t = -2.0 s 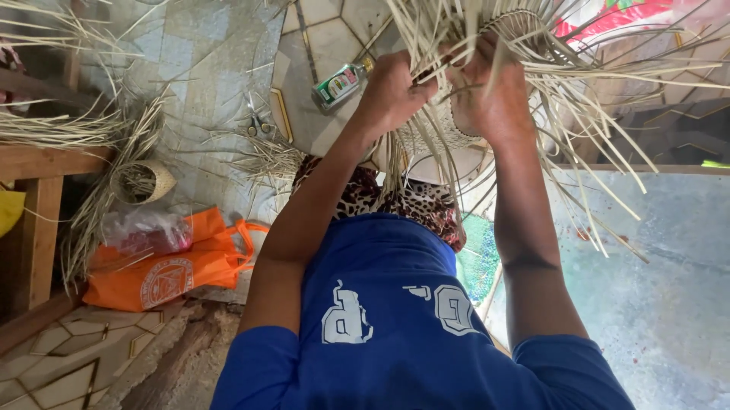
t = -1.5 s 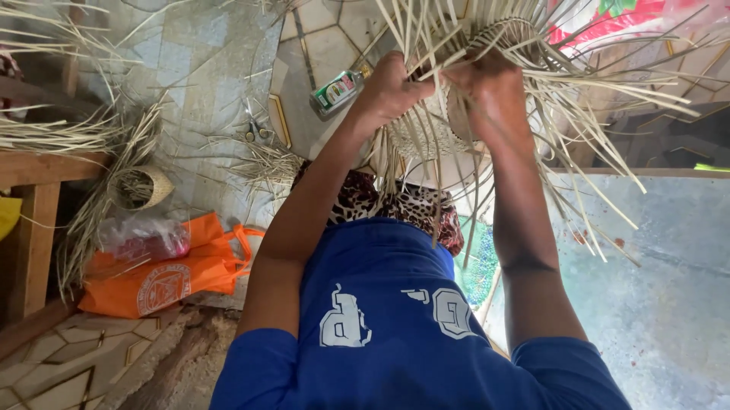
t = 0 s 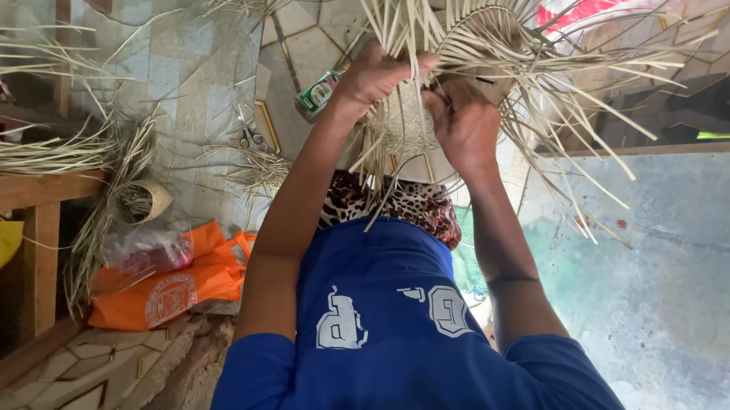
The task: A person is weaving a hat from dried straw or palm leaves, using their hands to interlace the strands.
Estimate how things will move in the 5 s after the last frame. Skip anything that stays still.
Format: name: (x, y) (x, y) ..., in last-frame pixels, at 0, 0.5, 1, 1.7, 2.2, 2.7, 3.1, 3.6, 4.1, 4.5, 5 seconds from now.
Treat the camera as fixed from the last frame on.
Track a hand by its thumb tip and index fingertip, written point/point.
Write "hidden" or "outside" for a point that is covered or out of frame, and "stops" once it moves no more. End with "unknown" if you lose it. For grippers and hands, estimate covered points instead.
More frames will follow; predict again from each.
partly woven straw hat on wooden mold: (451, 80) (451, 86) (458, 108) (457, 111) (473, 116) (459, 115) (449, 114) (444, 107) (437, 112) stops
left hand: (427, 68)/(419, 73) (432, 71)/(438, 62) (459, 89)/(468, 83) (411, 136)/(415, 132) (467, 99)/(470, 91) unknown
right hand: (427, 94)/(437, 105) (477, 182)/(480, 169) (495, 207)/(492, 207) (508, 220)/(505, 215) (515, 204)/(508, 205) (468, 314)/(475, 320) (520, 171)/(511, 160) (376, 178)/(374, 176) (387, 134)/(384, 107) (416, 89)/(421, 83) (413, 91)/(412, 90)

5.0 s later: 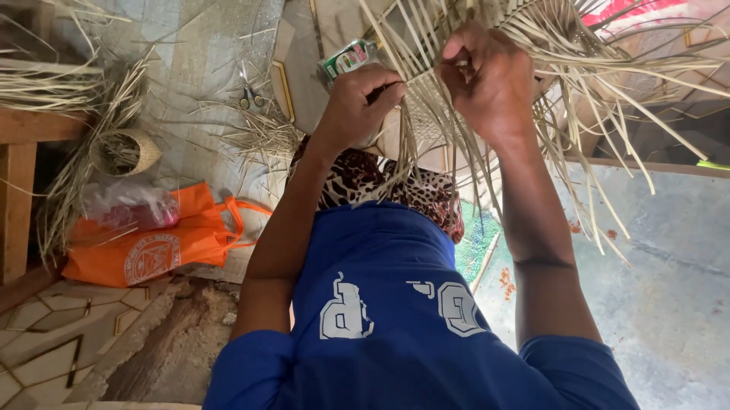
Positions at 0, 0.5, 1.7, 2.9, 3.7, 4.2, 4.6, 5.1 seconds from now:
left hand: (404, 91)/(405, 92) (395, 86)/(399, 85) (398, 85)/(401, 85) (398, 91)/(404, 87) (399, 82)/(407, 80) (405, 80)/(410, 85) (415, 80)/(405, 97) (422, 75)/(417, 83)
right hand: (448, 58)/(450, 56) outside (485, 58)/(499, 55) (427, 71)/(418, 62) (405, 82)/(404, 74) (413, 74)/(417, 75) (409, 71)/(424, 56) (418, 69)/(434, 63)

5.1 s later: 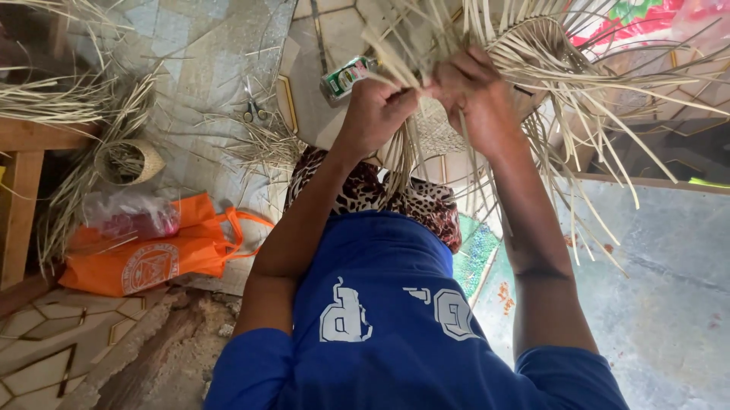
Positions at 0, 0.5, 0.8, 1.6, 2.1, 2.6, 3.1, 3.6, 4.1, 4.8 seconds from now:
partly woven straw hat on wooden mold: (479, 91) (480, 90) (481, 91) (481, 90) (484, 91) (488, 100) (490, 112) (495, 112) (487, 104) (477, 104)
left hand: (423, 93)/(418, 100) (424, 87)/(429, 86) (433, 93)/(431, 90) (440, 86)/(435, 88) (447, 71)/(427, 92) (447, 73)/(447, 68) (453, 75)/(453, 64) (462, 76)/(452, 79) (450, 84)/(448, 68) (396, 101)/(387, 113)
right hand: (419, 87)/(435, 82) (434, 81)/(434, 88) (430, 77)/(436, 74) (451, 80)/(451, 76) (450, 96)/(461, 107) (477, 163)/(478, 151) (497, 213)/(498, 202) (500, 184)/(497, 183) (526, 273)/(527, 274) (416, 121)/(413, 115)

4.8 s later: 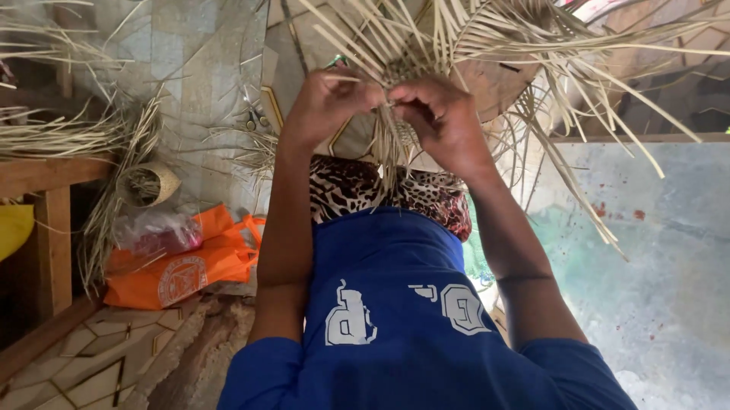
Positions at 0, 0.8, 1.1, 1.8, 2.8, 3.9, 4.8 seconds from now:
left hand: (376, 89)/(369, 102) (383, 91)/(378, 97) (382, 89)/(382, 90) (388, 87)/(383, 90) (384, 91)/(392, 94) (393, 84)/(386, 104) (399, 74)/(398, 82)
right hand: (398, 106)/(392, 101) (412, 63)/(416, 62) outside (385, 79)/(414, 87) (392, 71)/(391, 75) (409, 76)/(407, 82) (425, 115)/(424, 106)

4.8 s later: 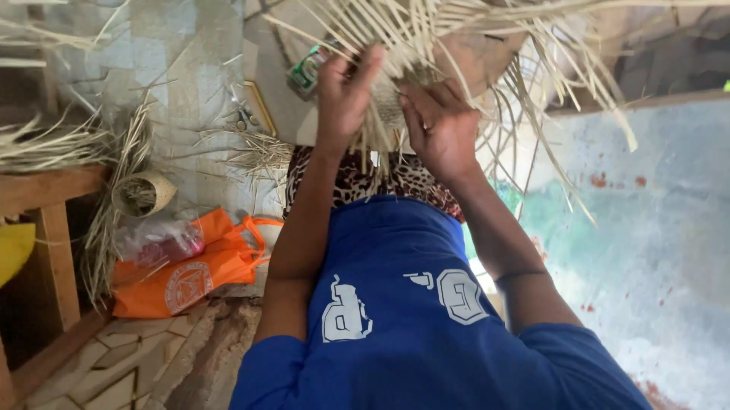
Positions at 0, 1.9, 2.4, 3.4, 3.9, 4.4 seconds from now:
partly woven straw hat on wooden mold: (439, 71) (443, 49) (434, 56) (422, 57) (417, 60) (429, 55)
left hand: (375, 58)/(376, 66) (386, 42)/(380, 26) (409, 34)/(367, 43) (398, 20)/(369, 19) (408, 29)/(369, 53) (404, 48)/(392, 37)
right hand: (405, 98)/(403, 89) outside (427, 95)/(464, 24) (409, 19)/(400, 10) (415, 27)/(398, 24) (429, 20)/(406, 13)

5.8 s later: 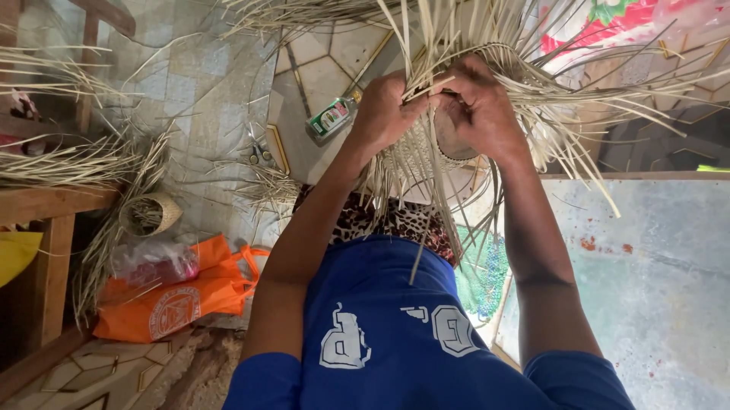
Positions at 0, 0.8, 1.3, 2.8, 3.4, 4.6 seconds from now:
left hand: (429, 102)/(428, 94) (427, 97)/(421, 92) (408, 81)/(384, 87) (377, 127)/(376, 126) (370, 127)/(372, 116) (389, 119)/(386, 115)
right hand: (440, 99)/(432, 93) (446, 104)/(439, 97) (329, 155)/(316, 154) (383, 112)/(377, 109) (400, 113)/(379, 98) (390, 95)/(385, 99)

